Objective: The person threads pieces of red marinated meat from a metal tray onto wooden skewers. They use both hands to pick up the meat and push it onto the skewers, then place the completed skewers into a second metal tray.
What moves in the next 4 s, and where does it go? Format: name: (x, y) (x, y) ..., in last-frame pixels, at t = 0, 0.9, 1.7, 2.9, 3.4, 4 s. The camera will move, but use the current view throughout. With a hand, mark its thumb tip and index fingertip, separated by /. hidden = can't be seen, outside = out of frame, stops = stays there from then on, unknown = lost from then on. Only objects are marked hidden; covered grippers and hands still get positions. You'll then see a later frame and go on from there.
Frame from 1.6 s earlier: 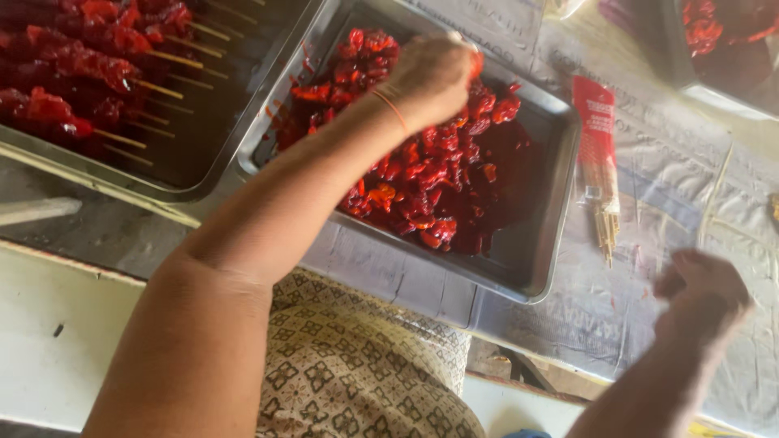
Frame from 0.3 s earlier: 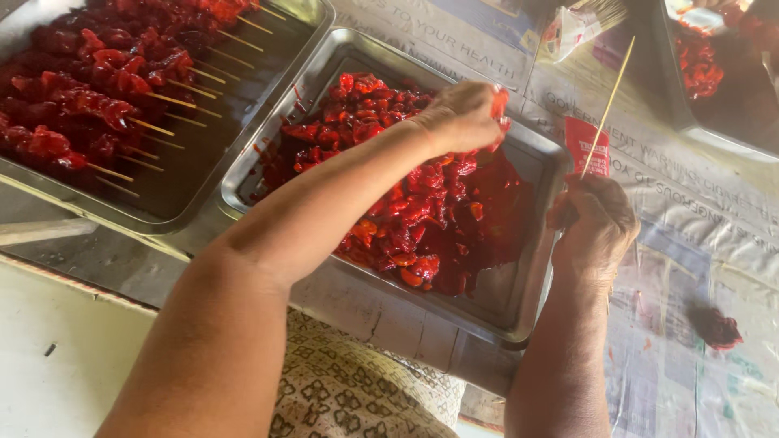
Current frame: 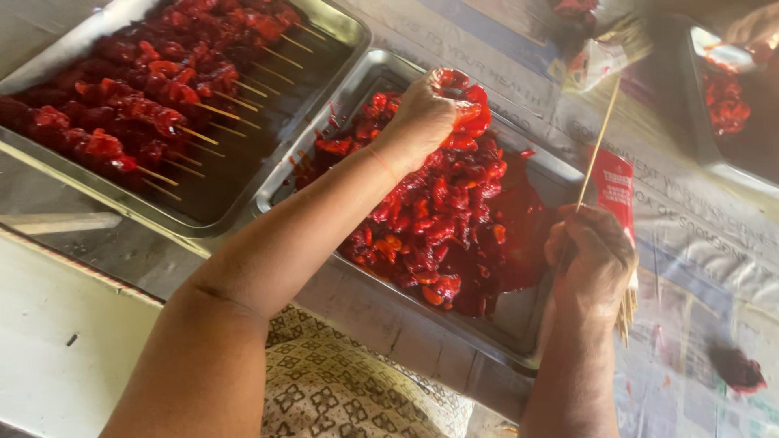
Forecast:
wooden skewer: (593, 164) (476, 182) (477, 185) (482, 180) (471, 180) (469, 187)
red marinated meat piece: (469, 107) (438, 105) (448, 114) (470, 111) (463, 116) (460, 121)
left hand: (475, 102)/(476, 86) (445, 97)/(454, 84) (453, 109)/(460, 90) (468, 102)/(482, 92) (466, 102)/(478, 110) (462, 120)/(477, 127)
right hand: (576, 222)/(571, 214) (505, 233)/(501, 227) (506, 236)/(501, 225) (501, 232)/(494, 222) (483, 232)/(476, 225) (478, 230)/(475, 220)

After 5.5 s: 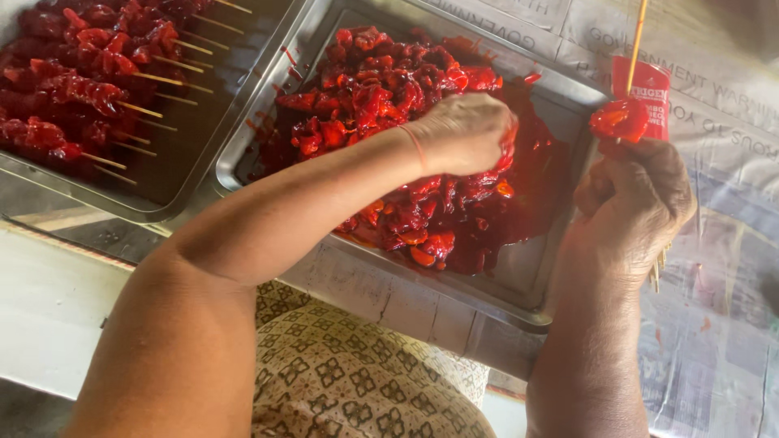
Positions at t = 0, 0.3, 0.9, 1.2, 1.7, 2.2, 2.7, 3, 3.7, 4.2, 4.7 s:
wooden skewer: (631, 85) (624, 76) (511, 96) (486, 111) (481, 117) (483, 117) (486, 120) (486, 124) (495, 108) (475, 118) (466, 121)
red marinated meat piece: (620, 120) (613, 125) (537, 152) (523, 162) (521, 167) (521, 165) (527, 164) (525, 164) (524, 157) (502, 164) (484, 166)
red marinated meat piece: (508, 136) (473, 76) (401, 33) (399, 35) (399, 39) (405, 42) (412, 57) (426, 71) (440, 37) (431, 29) (415, 27)
left hand: (490, 139)/(495, 144) (471, 73)/(478, 73) (381, 38)/(396, 44) (382, 28)/(396, 25) (379, 34)/(402, 17) (390, 37)/(414, 22) (407, 40)/(425, 36) (424, 50)/(437, 48) outside/(459, 22) (427, 29)/(438, 3) (415, 12)/(443, 23)
right hand: (609, 152)/(616, 141) (601, 157)/(610, 151) (553, 175)/(548, 167) (544, 178)/(537, 170) (540, 181)/(535, 175) (544, 182)/(535, 175) (551, 182)/(541, 174) (547, 179)/(539, 176) (542, 176)/(537, 181) (515, 184)/(509, 181) (498, 194)/(490, 185)

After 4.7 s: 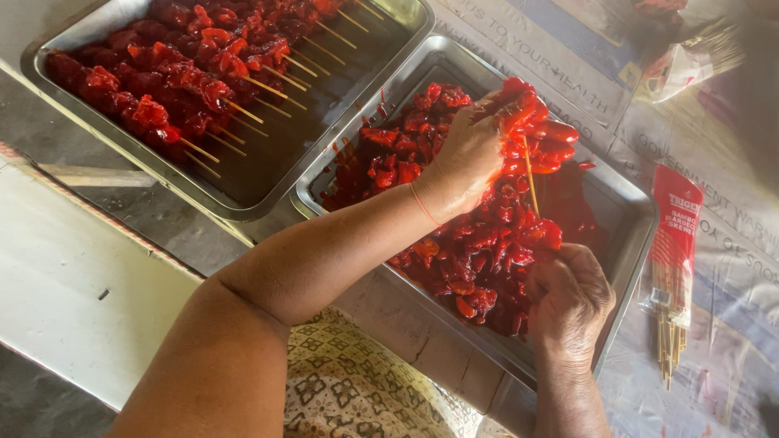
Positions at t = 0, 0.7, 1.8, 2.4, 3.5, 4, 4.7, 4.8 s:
wooden skewer: (533, 192) (526, 197) (672, 203) (666, 192) (538, 188) (536, 186) (544, 177) (540, 175)
red marinated meat piece: (542, 235) (535, 233) (662, 240) (656, 242) (559, 240) (555, 236) (552, 232) (550, 231)
red marinated meat piece: (521, 109) (516, 116) (672, 203) (666, 204) (545, 210) stops
red marinated meat piece: hidden hidden hidden (524, 166) (509, 117) (511, 112) (547, 175) (542, 173)
left hand: (527, 99)/(544, 112) (515, 91)/(533, 107) (520, 218)/(520, 220) (512, 164)/(537, 164) (517, 105)/(516, 115) (507, 99)/(524, 103) (550, 163)/(556, 177) (543, 171)/(554, 167)
right hand: (549, 261)/(545, 252) (546, 257)/(543, 256) (655, 258)/(661, 266) (649, 261)/(656, 272) (573, 258)/(566, 253) (567, 256)/(561, 252) (555, 251)/(554, 253) (556, 250)/(556, 250)

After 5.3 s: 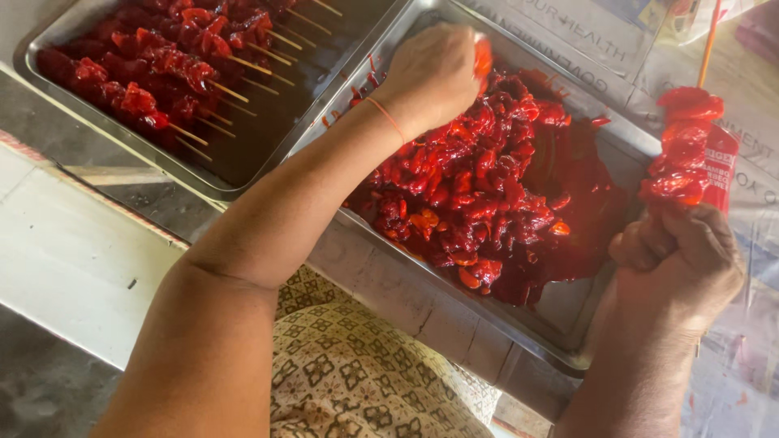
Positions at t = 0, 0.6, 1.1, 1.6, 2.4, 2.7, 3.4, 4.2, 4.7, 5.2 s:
wooden skewer: (694, 116) (665, 112) (586, 141) (588, 146) (544, 145) (540, 147) (550, 137) (550, 136) (547, 138) (574, 138)
red marinated meat piece: (674, 189) (655, 188) (604, 199) (612, 203) (579, 209) (574, 209) (577, 199) (571, 201) (565, 198) (588, 194)
red marinated meat piece: (683, 148) (659, 149) (591, 165) (597, 170) (560, 181) (557, 179) (563, 170) (559, 169) (554, 167) (580, 163)
red marinated meat piece: (690, 107) (662, 108) (582, 132) (588, 137) (545, 153) (542, 154) (550, 141) (549, 140) (547, 136) (571, 131)
red marinated meat piece: hidden (463, 81) (516, 50) (511, 62) (500, 67) (509, 62) (522, 61) (532, 63) (527, 63) (551, 78)
left hand: (484, 77)/(466, 67) (453, 60)/(461, 63) (507, 58)/(521, 43) (503, 82)/(527, 59) (503, 50)/(505, 29) (505, 35)/(503, 33) (509, 43)/(513, 27) (527, 50)/(541, 37) (536, 54)/(553, 62) (543, 85)/(560, 69)
right hand: (672, 214)/(675, 221) (659, 215)/(664, 221) (618, 221)/(612, 217) (625, 226)/(621, 219) (603, 233)/(593, 225) (595, 230)/(587, 223) (591, 218)/(585, 219) (581, 220)/(576, 219) (574, 217)/(572, 218) (599, 216)/(592, 216)

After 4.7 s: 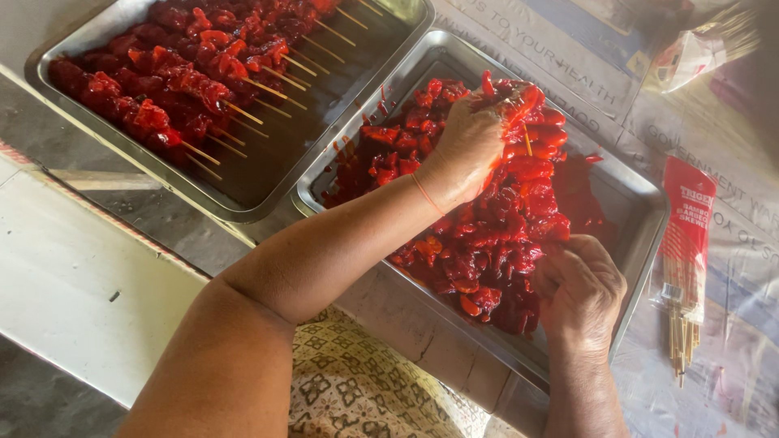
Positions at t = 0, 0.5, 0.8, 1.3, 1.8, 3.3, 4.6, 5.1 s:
wooden skewer: (533, 170) (557, 172) (558, 172) (543, 173) (546, 178) (556, 177) (567, 196) (583, 192)
red marinated meat piece: (549, 226) (569, 223) (570, 227) (563, 228) (564, 232) (573, 229) (603, 245) (619, 248)
red marinated meat piece: (539, 197) (562, 195) (563, 198) (552, 200) (553, 204) (563, 200) (583, 221) (598, 219)
red marinated meat piece: (533, 169) (555, 166) (558, 168) (543, 170) (545, 174) (554, 170) (566, 198) (584, 194)
red marinated meat piece: (517, 103) (539, 118) (543, 115) (522, 105) (527, 113) (525, 126) (526, 150) (555, 156)
left hand: (525, 96)/(540, 104) (533, 124)/(546, 111) (525, 104)/(535, 99) (509, 87)/(514, 83) (516, 108)/(531, 82) (532, 114)/(535, 105) (515, 135)/(520, 127) (535, 130)/(545, 118)
right hand: (556, 244)/(555, 245) (579, 244)/(573, 244) (578, 247)/(577, 246) (574, 252)/(571, 248) (576, 251)/(572, 250) (584, 250)/(578, 248) (628, 268)/(621, 265) (646, 268)/(646, 276)

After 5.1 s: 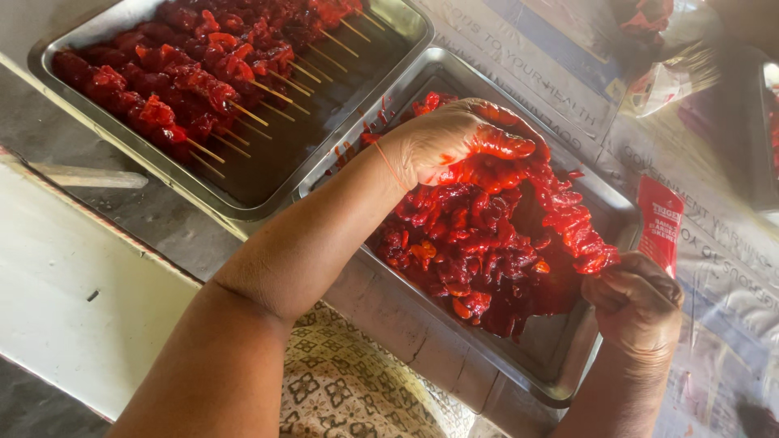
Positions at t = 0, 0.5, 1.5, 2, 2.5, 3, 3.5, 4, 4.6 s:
wooden skewer: (561, 204) (558, 202) (547, 192) (565, 190) (550, 189) (535, 192) (525, 194) (525, 195) (514, 194)
red marinated meat piece: (593, 257) (591, 253) (565, 242) (577, 240) (570, 241) (555, 244) (546, 243) (545, 241) (537, 238)
red marinated meat piece: (575, 230) (573, 227) (555, 216) (570, 213) (559, 215) (542, 217) (533, 216) (532, 215) (523, 213)
red marinated meat piece: (562, 207) (559, 208) (546, 190) (565, 188) (550, 188) (534, 191) (522, 191) (523, 188) (510, 189)
red marinated meat piece: (539, 170) (534, 170) (536, 161) (558, 160) (538, 157) (519, 157) (509, 155) (508, 154) (491, 144)
left hand: (522, 145)/(531, 135) (520, 144)/(530, 137) (510, 104)/(534, 116) (531, 146)/(543, 140) (516, 130)/(521, 124) (501, 125)/(508, 121) (493, 125)/(493, 129) (486, 129)/(489, 128) (475, 118)/(475, 121)
right hand: (617, 275)/(617, 283) (614, 272)/(610, 274) (584, 266)/(579, 267) (592, 264)/(591, 264) (585, 268)/(581, 265) (571, 269)/(565, 263) (561, 264)/(556, 260) (561, 262)/(556, 260) (555, 258)/(549, 257)

